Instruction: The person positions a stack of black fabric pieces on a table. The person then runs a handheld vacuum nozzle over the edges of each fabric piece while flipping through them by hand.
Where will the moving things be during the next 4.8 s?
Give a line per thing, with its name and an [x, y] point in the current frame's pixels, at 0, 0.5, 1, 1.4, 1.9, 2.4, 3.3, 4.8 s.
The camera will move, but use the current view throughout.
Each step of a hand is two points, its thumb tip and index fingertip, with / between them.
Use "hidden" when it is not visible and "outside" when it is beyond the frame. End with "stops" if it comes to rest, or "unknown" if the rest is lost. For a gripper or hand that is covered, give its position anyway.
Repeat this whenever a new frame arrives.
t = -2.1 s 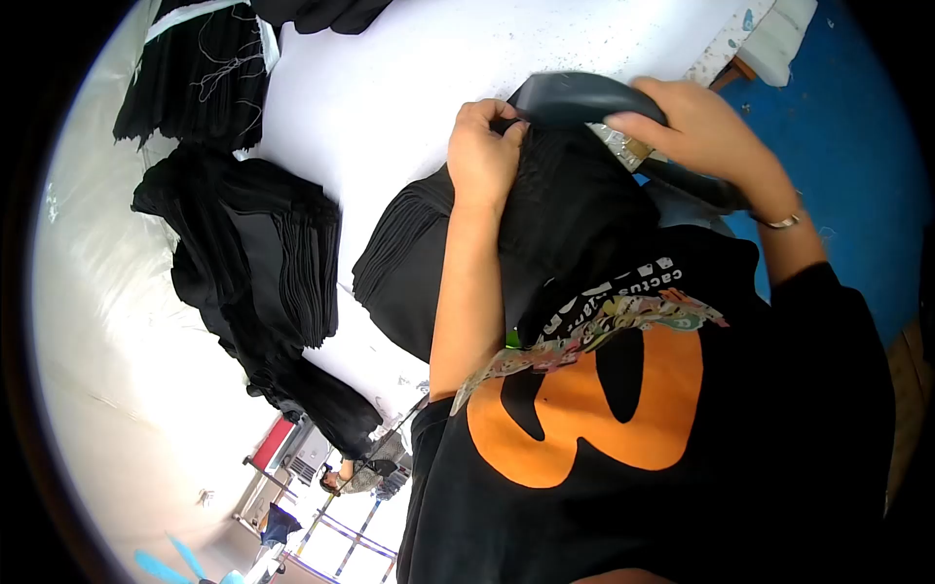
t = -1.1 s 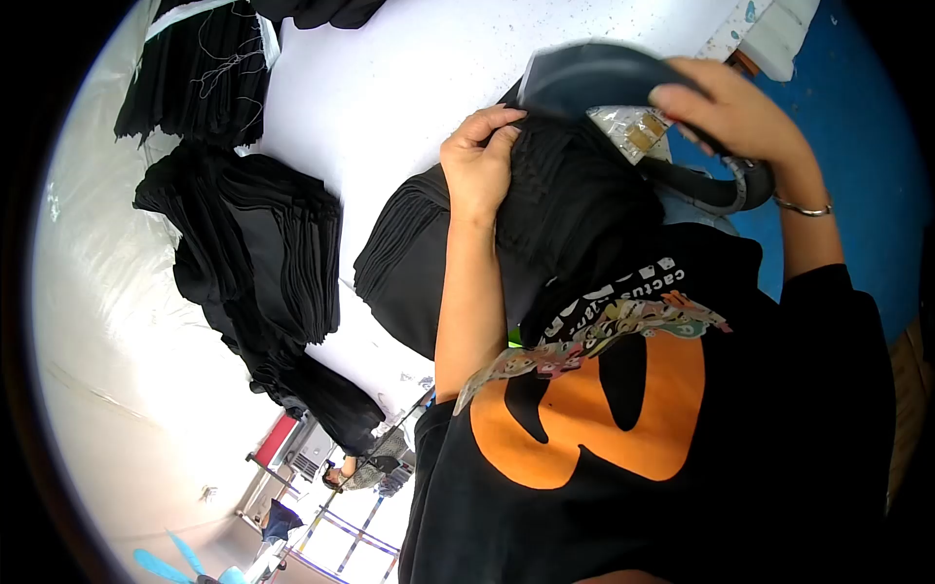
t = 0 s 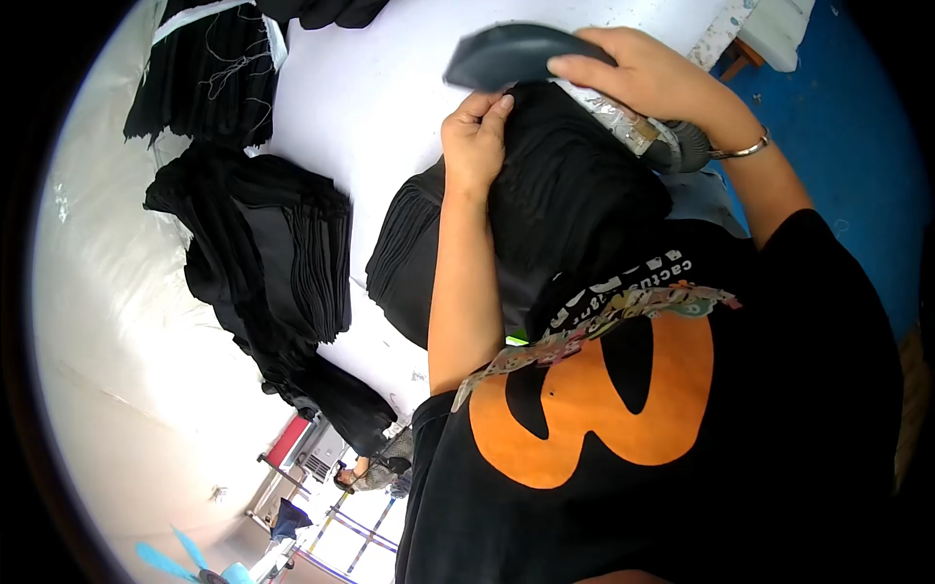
dark gray vacuum nozzle with hose: [541, 51] [648, 43] [542, 78] [544, 60] [658, 70] [639, 97] [610, 111] [649, 71]
stack of black fabric pieces: [519, 222] [524, 225] [517, 232] [510, 236] [514, 238] [506, 248] [516, 239] [549, 210]
left hand: [506, 96]/[508, 90] [522, 109]/[488, 93] [518, 139]/[525, 128] [520, 144]/[523, 131] [519, 145]/[514, 129] [492, 159]/[502, 142] [504, 158]/[521, 144] [532, 157]/[520, 127]
right hand: [564, 75]/[582, 72] [663, 73]/[672, 79] [560, 96]/[573, 85] [570, 86]/[592, 93] [679, 91]/[680, 104] [644, 115]/[647, 117] [633, 136]/[637, 124] [661, 95]/[667, 106]

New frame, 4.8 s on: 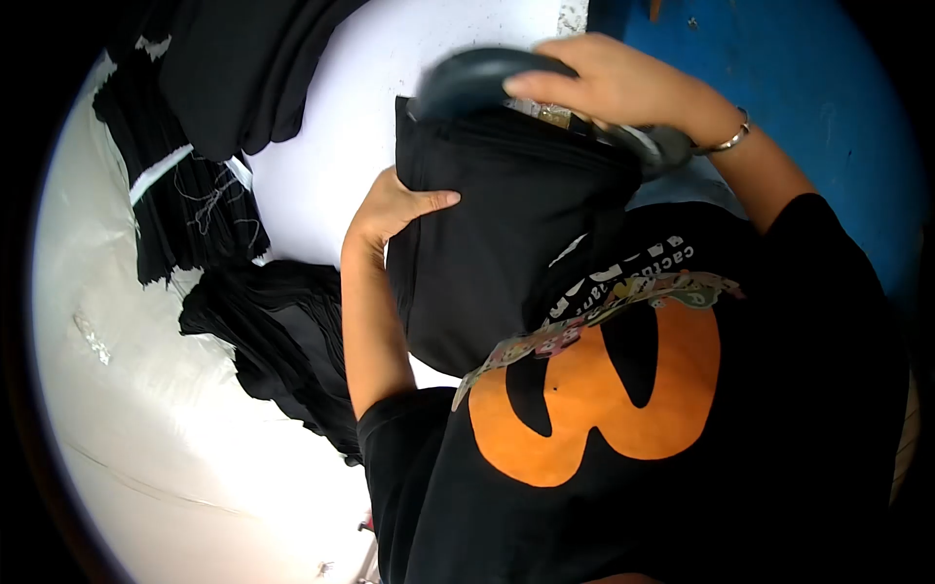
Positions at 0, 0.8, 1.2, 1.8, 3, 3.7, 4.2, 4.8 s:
dark gray vacuum nozzle with hose: [504, 74] outside outside [525, 45] [540, 70] [455, 74] [471, 225] [466, 160]
stack of black fabric pieces: [497, 234] [303, 406] [421, 242] [431, 223] [449, 277] [436, 250] [432, 243] [445, 266]
left hand: [459, 196]/[445, 170] [286, 499]/[278, 480] [456, 346]/[457, 327] [398, 281]/[371, 279] [425, 214]/[397, 162] [403, 231]/[394, 243] stops
right hand: [518, 93]/[545, 93] outside/[547, 8] outside [551, 76]/[586, 81] [585, 117]/[586, 103] [481, 109]/[501, 90] [499, 243]/[517, 193] [499, 199]/[500, 150]

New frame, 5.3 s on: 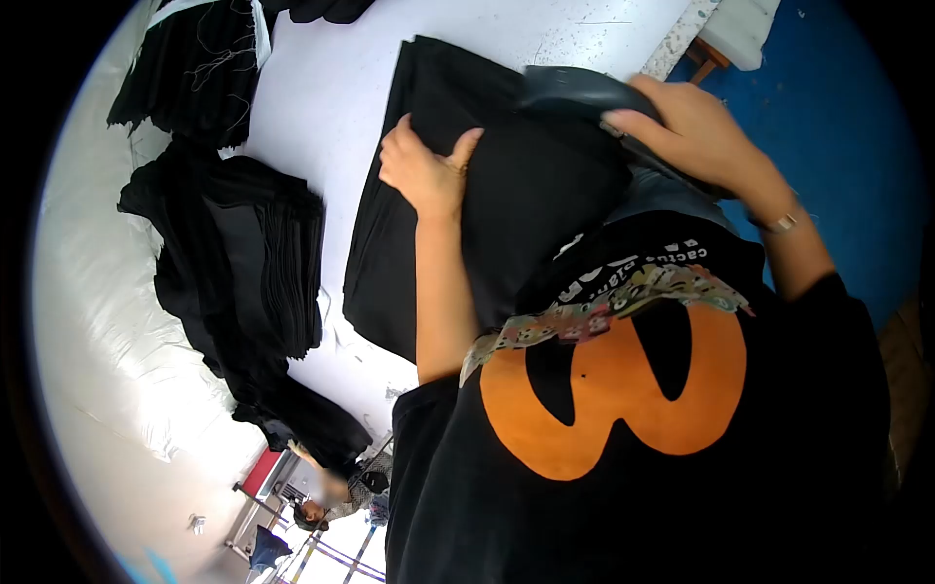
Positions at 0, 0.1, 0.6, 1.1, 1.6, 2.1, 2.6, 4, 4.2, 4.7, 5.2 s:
dark gray vacuum nozzle with hose: [596, 96] [570, 32] [613, 23] [562, 83] [540, 48] [548, 70] [515, 44] [524, 45] [576, 63] [535, 35] [581, 56]
left hand: [482, 132]/[405, 119] [498, 133]/[420, 115] [535, 136]/[483, 106] [517, 114]/[490, 99] [520, 137]/[501, 125] [504, 102]/[487, 92] [482, 87]/[470, 91] [496, 102]/[473, 96] [534, 144]/[522, 137] [474, 97]/[464, 103] [503, 88]/[481, 85]
right hand: [618, 113]/[633, 101] [588, 57]/[614, 63] [636, 59]/[649, 64] [574, 110]/[618, 90] [564, 88]/[612, 69] [587, 115]/[613, 82] [540, 84]/[576, 58] [558, 83]/[603, 73] [603, 93]/[641, 95] [564, 65]/[596, 67] [609, 73]/[637, 85]

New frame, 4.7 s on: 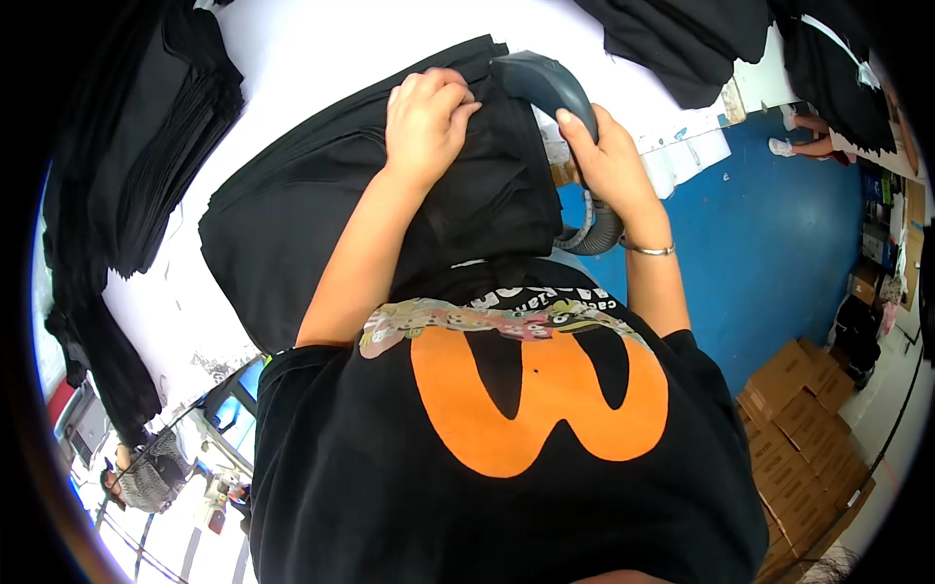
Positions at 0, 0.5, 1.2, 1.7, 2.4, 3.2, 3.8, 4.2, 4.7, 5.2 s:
dark gray vacuum nozzle with hose: [554, 83] [573, 118] [571, 117] [566, 96] [556, 100] [553, 77] [561, 101] [560, 94] [557, 80] [580, 132]
stack of black fabric pieces: [402, 197] [399, 192] [406, 189] [413, 190] [410, 191] [410, 185] [410, 176] [399, 185] [410, 181] [407, 180]
left hand: [470, 94]/[459, 94] [488, 104]/[474, 90] [483, 105]/[471, 91] [477, 104]/[469, 106] [486, 110]/[468, 94] [479, 85]/[471, 68] [461, 113]/[454, 119] [475, 95]/[466, 87] [477, 96]/[475, 89] [465, 119]/[465, 122]
right hand: [561, 116]/[572, 132] [589, 141]/[595, 160] [581, 136]/[589, 154] [578, 125]/[581, 142] [563, 130]/[585, 142] [576, 107]/[573, 127] [573, 127]/[575, 149] [571, 124]/[578, 147] [572, 113]/[571, 136] [595, 154]/[592, 171]

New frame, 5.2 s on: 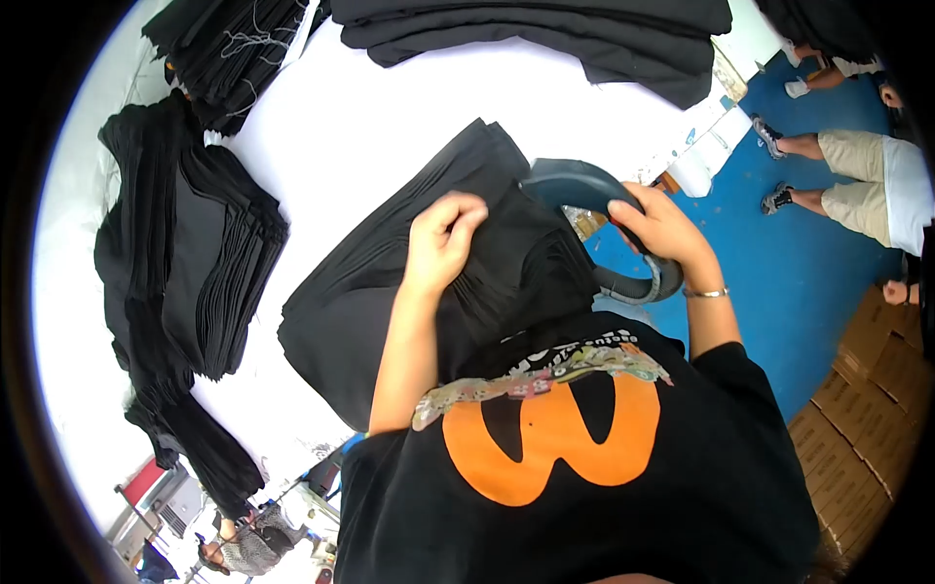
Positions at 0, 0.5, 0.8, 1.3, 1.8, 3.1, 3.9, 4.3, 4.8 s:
dark gray vacuum nozzle with hose: [586, 184] [560, 162] [567, 176] [539, 153] [567, 182] [560, 157] [557, 161] [539, 145] [529, 147]
left hand: [478, 209]/[480, 210] [494, 179]/[485, 175] [488, 185]/[479, 186] [482, 184]/[471, 170] [485, 182]/[469, 176] [491, 180]/[476, 171] [480, 177]/[468, 175] [464, 184]/[456, 176] [467, 178]/[458, 173]
right hand: [604, 204]/[611, 216] [579, 183]/[592, 200] [586, 196]/[597, 207] [554, 182]/[573, 183] [582, 204]/[600, 215] [575, 178]/[591, 189] [567, 175]/[591, 187] [554, 168]/[577, 175] [547, 163]/[571, 166]

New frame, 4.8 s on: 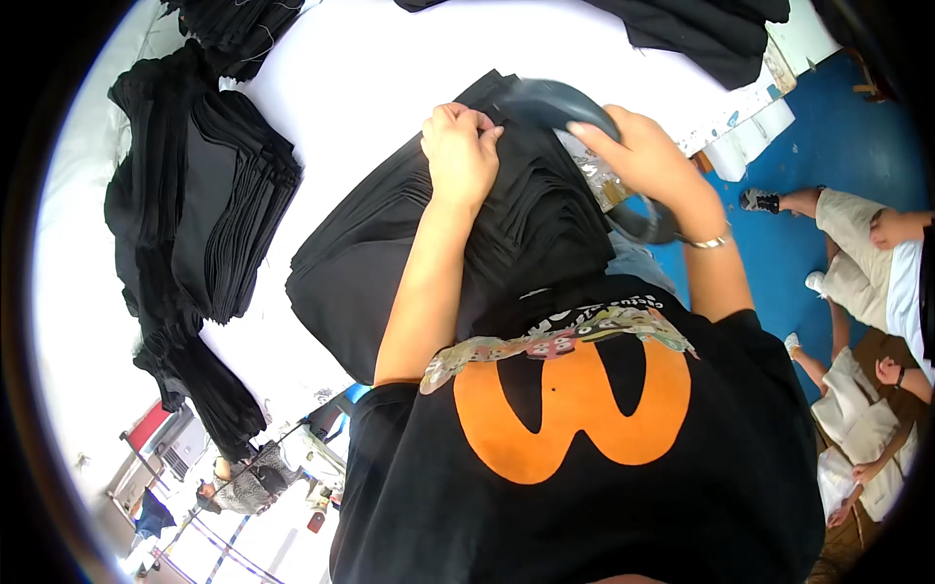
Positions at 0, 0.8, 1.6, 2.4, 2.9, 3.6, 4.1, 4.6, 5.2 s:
dark gray vacuum nozzle with hose: [561, 105] [584, 130] [565, 129] [538, 111] [577, 134] [574, 137] [521, 107] [570, 137] [551, 111]
left hand: [492, 131]/[483, 125] [475, 166]/[477, 169] [494, 153]/[480, 152] [493, 155]/[475, 153] [486, 134]/[475, 119] [470, 178]/[451, 186] [487, 135]/[465, 119] [486, 135]/[472, 122] [479, 128]/[468, 122]
right hand: [580, 124]/[605, 130] [599, 151]/[618, 165] [579, 156]/[605, 163] [552, 143]/[579, 139] [582, 157]/[612, 163] [583, 164]/[611, 168] [536, 141]/[570, 138] [573, 157]/[602, 160] [564, 138]/[584, 140]

